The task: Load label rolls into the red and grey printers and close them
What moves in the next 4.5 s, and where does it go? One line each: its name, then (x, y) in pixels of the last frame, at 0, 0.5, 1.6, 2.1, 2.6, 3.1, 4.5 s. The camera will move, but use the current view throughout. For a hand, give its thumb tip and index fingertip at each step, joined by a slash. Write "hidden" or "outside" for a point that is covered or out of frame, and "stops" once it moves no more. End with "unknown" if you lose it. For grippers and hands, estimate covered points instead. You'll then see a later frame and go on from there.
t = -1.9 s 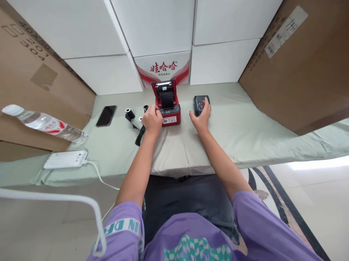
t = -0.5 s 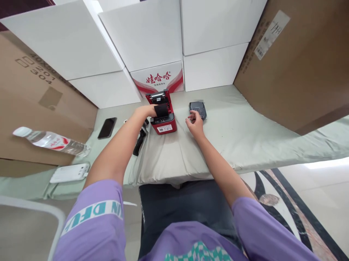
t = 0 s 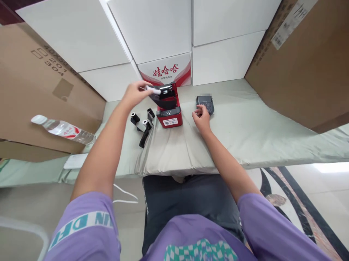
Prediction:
black label roll with white core: (154, 91) hidden (123, 132) hidden hidden hidden (122, 131)
black label roll with white core: (143, 125) (143, 125) (143, 125) (136, 107) (167, 103) (168, 106) hidden

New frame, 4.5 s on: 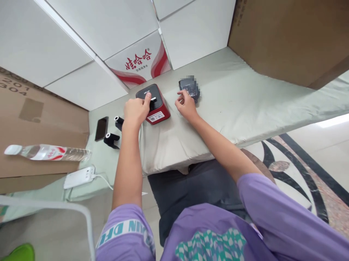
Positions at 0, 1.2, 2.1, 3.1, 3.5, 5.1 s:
small grey printer: (190, 88) (188, 88) (187, 121) stops
left hand: (152, 93)/(149, 105) (155, 124)/(155, 118) (174, 131)/(180, 123) (174, 115)/(180, 105) (182, 117)/(183, 116) (142, 112)/(144, 109)
right hand: (176, 101)/(176, 95) (183, 99)/(195, 82) (181, 132)/(199, 112) (181, 133)/(201, 112) (182, 132)/(200, 112) (206, 123)/(203, 117)

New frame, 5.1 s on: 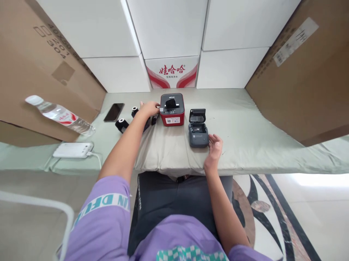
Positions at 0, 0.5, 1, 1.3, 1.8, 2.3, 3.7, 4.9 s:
small grey printer: (198, 133) (198, 133) (199, 135) (199, 135) (198, 134) (199, 135) (197, 128) (193, 107)
thin black label roll: (155, 110) (144, 83) (199, 123) (199, 124) (198, 127) hidden hidden hidden
left hand: (159, 112)/(161, 110) (143, 80)/(141, 79) (199, 123)/(201, 120) (196, 127)/(202, 122) (196, 128)/(200, 122) (195, 116)/(200, 110) (181, 137)/(183, 124) (160, 108)/(161, 106)
right hand: (217, 142)/(213, 136) (215, 141)/(210, 136) (214, 141)/(210, 137) (214, 141)/(210, 137) (214, 141)/(210, 138) (213, 141)/(210, 138) (190, 135)/(207, 120) (187, 109)/(183, 107)

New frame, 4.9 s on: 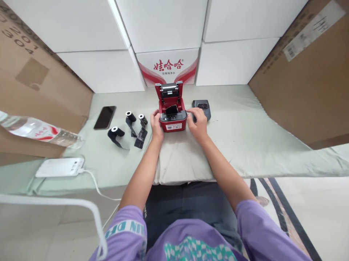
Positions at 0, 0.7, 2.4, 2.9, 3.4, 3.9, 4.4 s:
red label printer: (173, 116) (163, 116) stops
black label roll with white core: (130, 117) (130, 117) (130, 117) (134, 118) (144, 95) (170, 102) (171, 107)
black label roll with white core: (171, 110) (171, 106) (135, 118) (135, 121) stops
left hand: (159, 113)/(159, 110) (193, 137)/(196, 131) unknown
right hand: (190, 114)/(185, 111) (175, 109)/(173, 110) (132, 116)/(127, 112) (133, 113)/(131, 113) (137, 83)/(134, 77) (169, 107)/(167, 106) (158, 108)/(167, 112)

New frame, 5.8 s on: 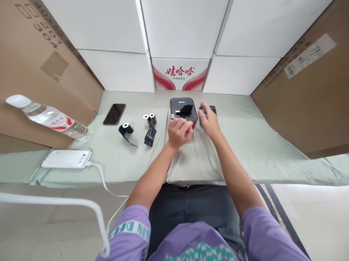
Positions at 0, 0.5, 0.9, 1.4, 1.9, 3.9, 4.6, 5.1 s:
small grey printer: (209, 114) (209, 118) (211, 132) (211, 131) (211, 132) (216, 134) stops
thin black label roll: hidden hidden hidden hidden hidden (214, 125) (156, 109) (134, 116)
left hand: (190, 126)/(189, 123) (179, 114)/(173, 107) (198, 140)/(202, 128) (195, 138)/(200, 129) (197, 137)/(201, 129) (209, 128)/(213, 125) (148, 110)/(147, 100) (127, 116)/(128, 111)
right hand: (199, 111)/(201, 102) (202, 129)/(219, 113) (201, 140)/(220, 126) (201, 140)/(221, 126) (200, 139)/(221, 128) (200, 141)/(219, 128) stops

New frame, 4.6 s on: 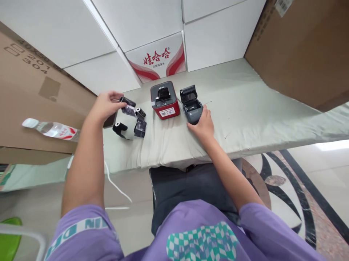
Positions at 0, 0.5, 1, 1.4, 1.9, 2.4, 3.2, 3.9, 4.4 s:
thin black label roll: (128, 102) (119, 114) (126, 120) stops
thin black label roll: (141, 112) (141, 112) (141, 112) (136, 98) (177, 87) (194, 104) hidden hidden hidden
left hand: (127, 105)/(125, 96) (117, 116)/(117, 111) unknown

